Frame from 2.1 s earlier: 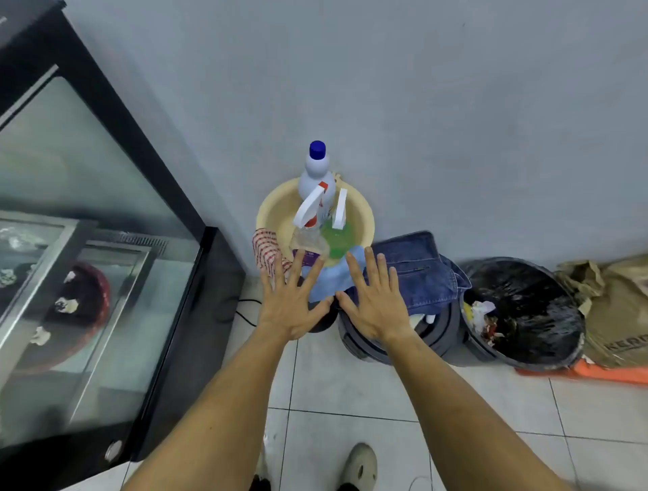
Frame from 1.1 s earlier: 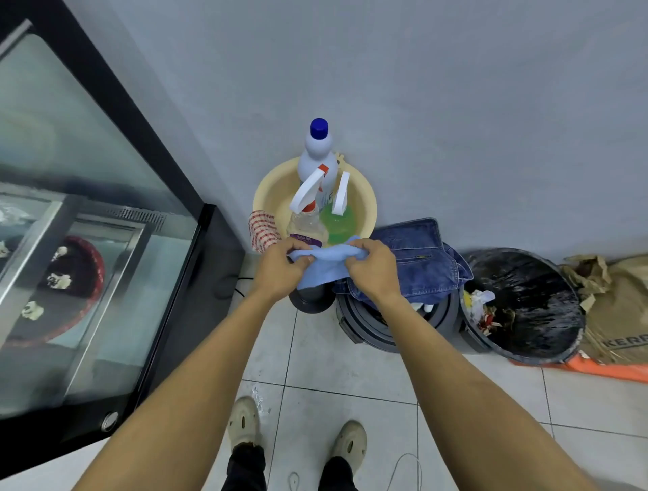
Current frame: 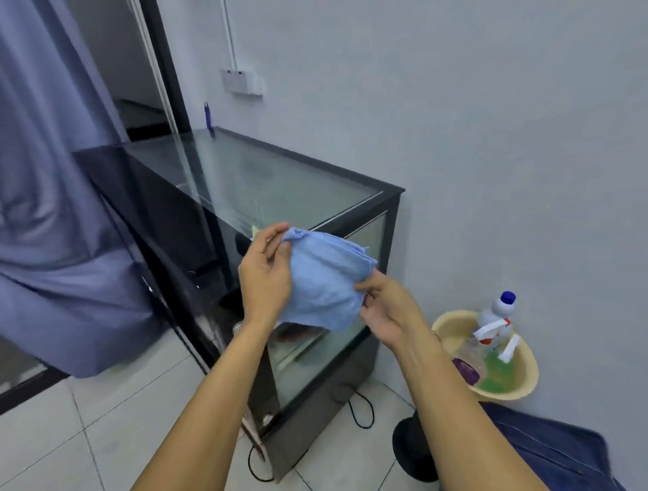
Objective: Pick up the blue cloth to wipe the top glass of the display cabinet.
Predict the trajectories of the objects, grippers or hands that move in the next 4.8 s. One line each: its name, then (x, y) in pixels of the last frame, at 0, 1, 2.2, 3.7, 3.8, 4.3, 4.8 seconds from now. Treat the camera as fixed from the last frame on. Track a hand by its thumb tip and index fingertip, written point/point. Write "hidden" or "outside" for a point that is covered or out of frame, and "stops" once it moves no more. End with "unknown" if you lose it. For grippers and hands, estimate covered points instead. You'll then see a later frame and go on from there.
light blue cloth: (324, 279) (233, 248) (248, 258) (201, 235) (189, 248) (189, 243) (192, 239)
left hand: (287, 245)/(289, 228) (217, 215)/(222, 213) (238, 213)/(248, 201) (210, 198)/(236, 206) (203, 207)/(232, 206) (198, 206)/(226, 203) (207, 203)/(234, 203)
right hand: (354, 290)/(347, 270) (205, 235)/(222, 218) (235, 244)/(264, 234) (188, 230)/(213, 213) (180, 250)/(203, 229) (177, 245)/(197, 225) (178, 237)/(198, 218)

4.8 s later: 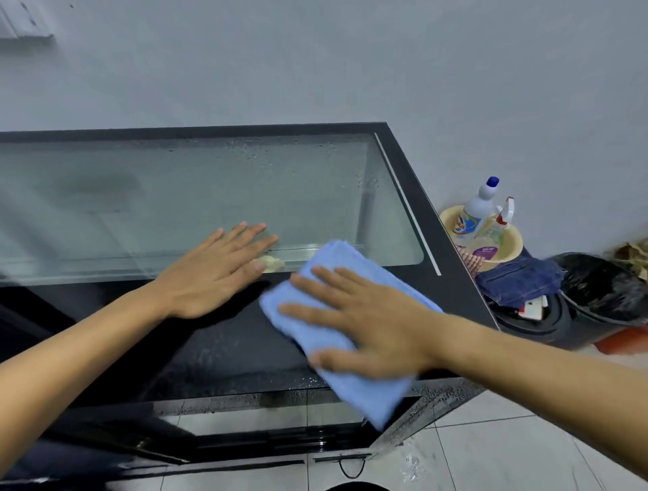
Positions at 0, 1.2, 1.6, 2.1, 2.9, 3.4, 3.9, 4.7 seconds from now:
light blue cloth: (349, 328) (360, 314) (368, 181) (395, 216) (275, 264) (334, 200) (368, 174) (367, 209)
left hand: (260, 263)/(276, 237) (265, 192)/(271, 182) (261, 188)/(266, 179) (257, 195)/(254, 176) (248, 188)/(254, 177) (249, 185)/(242, 168) (254, 193)/(245, 173) (246, 176)/(251, 163)
right hand: (313, 348)/(286, 294) (336, 347)/(298, 299) (330, 177)/(331, 157) (362, 215)/(358, 189) (234, 268)/(233, 236) (302, 201)/(293, 179) (344, 168)/(345, 155) (328, 203)/(335, 181)

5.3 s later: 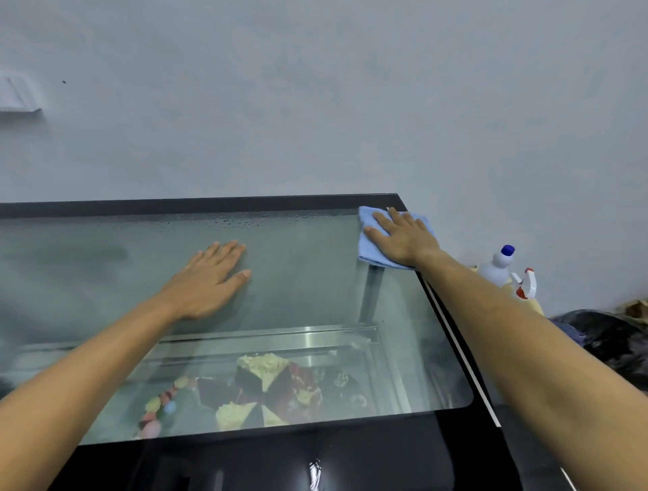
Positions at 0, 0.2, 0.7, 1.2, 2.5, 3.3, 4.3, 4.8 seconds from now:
light blue cloth: (393, 238) (383, 227) (399, 264) (375, 313) (263, 275) (364, 421) (141, 463) (201, 390)
left hand: (246, 272)/(242, 243) (246, 272)/(243, 242) (242, 268)/(243, 241) (242, 270)/(242, 242) (208, 239)/(205, 228) (219, 274)/(223, 248) (166, 299)/(184, 275) (165, 302)/(183, 276)
right hand: (369, 231)/(378, 215) (355, 219)/(373, 204) (371, 262)/(364, 236) (357, 332)/(330, 295) (230, 283)/(228, 253) (343, 441)/(309, 387) outside/(98, 404) (130, 407)/(154, 342)

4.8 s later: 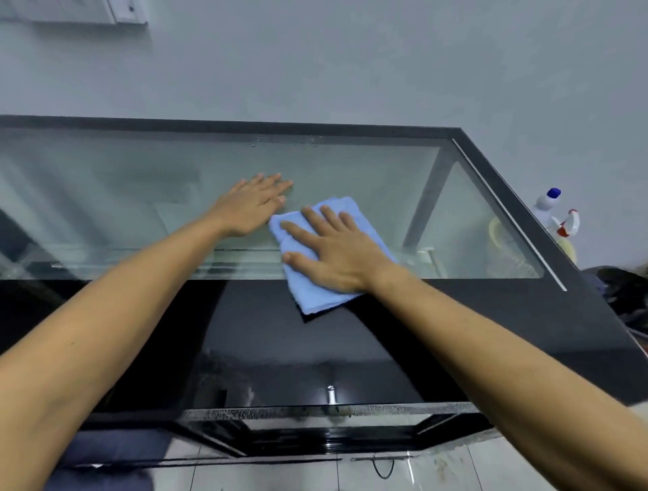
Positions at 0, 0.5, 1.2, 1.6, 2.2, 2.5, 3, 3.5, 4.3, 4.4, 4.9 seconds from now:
light blue cloth: (330, 254) (315, 337) (330, 248) (378, 157) (271, 158) (377, 195) (358, 239) (263, 245) (247, 325) (331, 286) (160, 349)
left hand: (280, 197)/(288, 180) (267, 191)/(276, 180) (243, 168)/(249, 155) (234, 160)/(238, 145) (230, 153)/(227, 135) (240, 152)/(234, 141) (234, 147)/(235, 144) (233, 154)/(236, 146) (207, 175)/(219, 160) (196, 179)/(208, 163) (187, 187)/(195, 168)
right hand: (288, 255)/(285, 221) (295, 364)/(254, 332) (278, 240)/(279, 203) (354, 140)/(363, 132) (239, 148)/(244, 135) (347, 178)/(340, 164) (328, 231)/(316, 202) (227, 240)/(222, 207) (192, 328)/(173, 292) (281, 276)/(271, 241) (71, 360)/(77, 308)

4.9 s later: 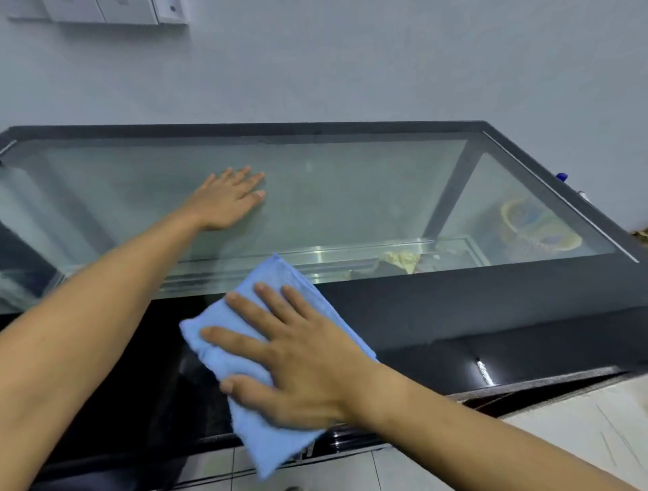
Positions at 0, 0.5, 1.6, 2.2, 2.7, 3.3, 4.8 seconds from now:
light blue cloth: (276, 359) (429, 267) (361, 248) (372, 249) (390, 217) (408, 242) (545, 220)
left hand: (260, 193)/(259, 173) (279, 230)/(265, 203) (280, 226)/(283, 200) (320, 226)/(342, 222) (341, 197)/(335, 197) (355, 165)/(342, 166) (281, 192)/(275, 181)
right hand: (232, 378)/(213, 325) (398, 260)/(408, 230) (318, 250)/(322, 210) (322, 286)/(317, 267) (438, 190)/(418, 181) (475, 167)/(483, 145) (508, 201)/(499, 189)

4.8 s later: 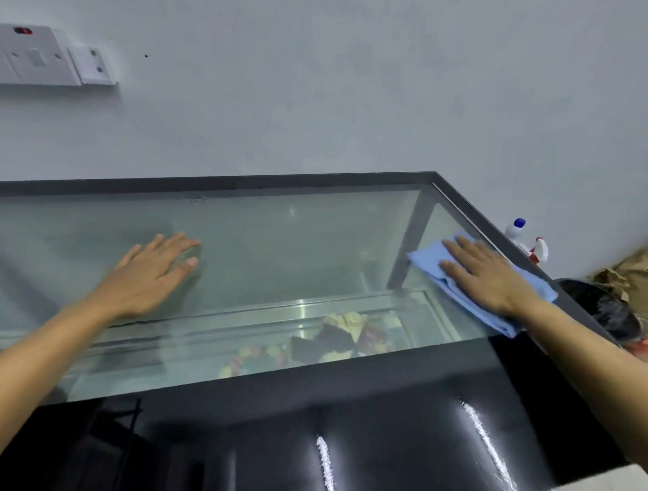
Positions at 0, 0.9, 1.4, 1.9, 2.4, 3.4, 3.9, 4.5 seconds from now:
light blue cloth: (482, 283) (375, 190) (411, 198) (272, 220) (398, 197) (265, 253) (223, 215) (185, 217)
left hand: (191, 260)/(197, 242) (153, 219)/(154, 200) (170, 203)/(167, 187) (176, 207)/(182, 192) (198, 212)/(200, 191) (188, 199)/(194, 190) (165, 184)/(178, 180) (120, 190)/(135, 186)
right hand: (442, 265)/(439, 247) (349, 177)/(369, 175) (382, 185)/(393, 181) (245, 222)/(243, 199) (369, 183)/(386, 175) (238, 262)/(226, 232) (191, 208)/(201, 187) (150, 214)/(161, 191)

